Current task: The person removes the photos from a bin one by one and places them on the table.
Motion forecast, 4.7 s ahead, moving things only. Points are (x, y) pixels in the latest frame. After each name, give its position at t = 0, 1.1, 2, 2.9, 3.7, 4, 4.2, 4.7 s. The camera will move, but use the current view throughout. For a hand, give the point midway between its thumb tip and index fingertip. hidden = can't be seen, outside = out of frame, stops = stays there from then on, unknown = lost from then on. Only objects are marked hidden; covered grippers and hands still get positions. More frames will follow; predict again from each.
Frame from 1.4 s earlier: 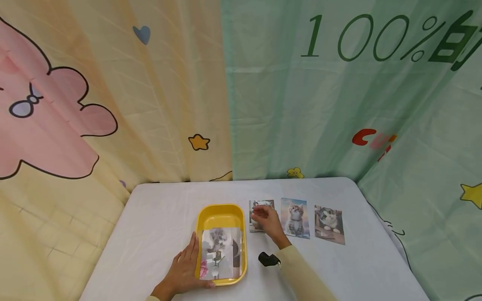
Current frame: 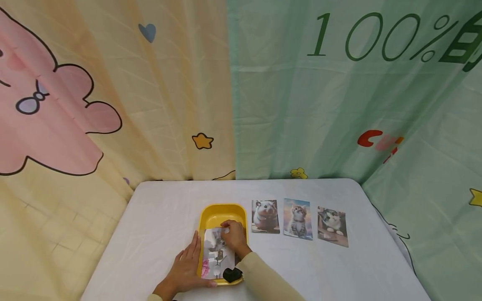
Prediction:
photo of gray kitten with pink flowers: (218, 253) (218, 256) (237, 240) (271, 251) (262, 260) stops
right hand: (220, 231) (214, 233) (246, 216) (277, 227) (269, 233) (266, 225) (257, 222) (233, 224)

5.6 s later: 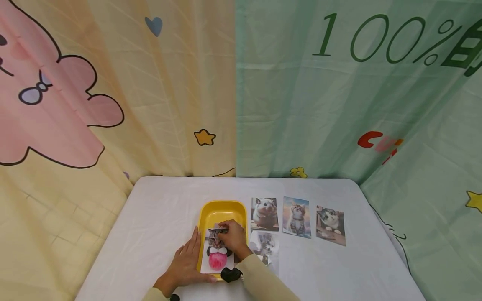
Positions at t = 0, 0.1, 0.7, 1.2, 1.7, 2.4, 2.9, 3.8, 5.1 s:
photo of tabby cat with pink ball: (218, 251) (218, 251) (218, 254) (218, 255) (218, 254) (229, 245) (245, 244) (289, 249) (296, 261)
right hand: (216, 231) (217, 231) (216, 235) (212, 236) (213, 234) (231, 224) (247, 222) (292, 228) (304, 236)

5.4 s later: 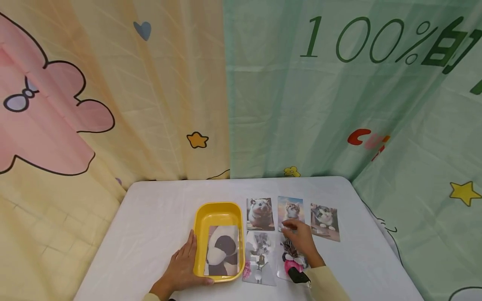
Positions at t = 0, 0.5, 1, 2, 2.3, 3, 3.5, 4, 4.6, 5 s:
photo of panda plush: (222, 250) (222, 250) (222, 250) (219, 252) (219, 253) (219, 253) (219, 252) (224, 249) (236, 242) (250, 236)
right hand: (281, 228) (249, 220) (226, 222) (215, 232) (215, 233) (213, 232) (216, 231) (225, 225) (241, 218) (257, 214)

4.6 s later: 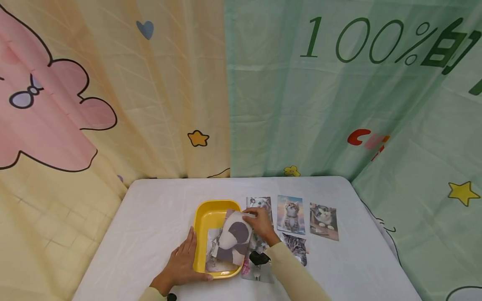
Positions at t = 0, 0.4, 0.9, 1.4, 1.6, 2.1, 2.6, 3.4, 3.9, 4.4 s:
photo of panda plush: (235, 238) (249, 233) (283, 235) (313, 245) (320, 248) (330, 262) (330, 263) (324, 262) stops
right hand: (240, 216) (256, 212) (289, 216) (320, 226) (327, 230) (336, 242) (335, 241) (290, 213) (251, 210) (223, 218)

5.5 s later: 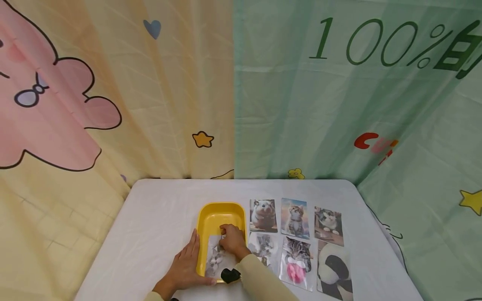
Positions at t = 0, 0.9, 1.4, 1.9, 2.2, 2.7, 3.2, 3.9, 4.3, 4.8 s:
photo of pale cat wearing a hat: (221, 255) (216, 258) (216, 257) (225, 250) (236, 242) (260, 238) (295, 238) (347, 248) (367, 259) (371, 267)
right hand: (219, 236) (212, 239) (218, 240) (228, 231) (243, 225) (270, 220) (304, 217) (356, 231) (375, 242) (379, 251)

